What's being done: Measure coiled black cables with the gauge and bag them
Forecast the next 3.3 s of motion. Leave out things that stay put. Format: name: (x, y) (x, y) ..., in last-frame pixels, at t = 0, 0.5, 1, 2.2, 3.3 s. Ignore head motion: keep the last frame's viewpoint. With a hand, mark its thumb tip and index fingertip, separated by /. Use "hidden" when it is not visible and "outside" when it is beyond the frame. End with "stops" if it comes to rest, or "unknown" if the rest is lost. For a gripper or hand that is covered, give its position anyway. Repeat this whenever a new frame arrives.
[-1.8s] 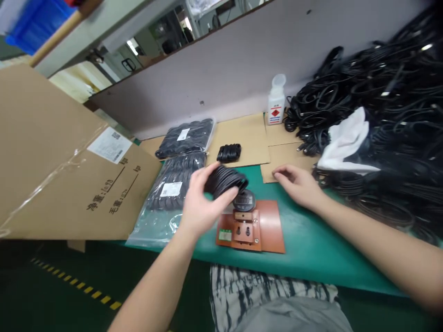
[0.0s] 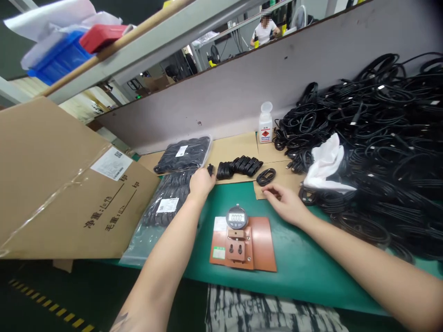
single coiled black cable: (210, 171) (199, 216) (218, 280) (246, 301) (236, 289)
left hand: (216, 173)/(211, 173) (194, 227)/(200, 216) (216, 278)/(223, 273) (248, 299)/(250, 320) (235, 278)/(241, 301)
right hand: (264, 191)/(261, 192) (264, 192)/(263, 192) (264, 200)/(263, 197) (247, 320)/(242, 312) (245, 300)/(222, 285)

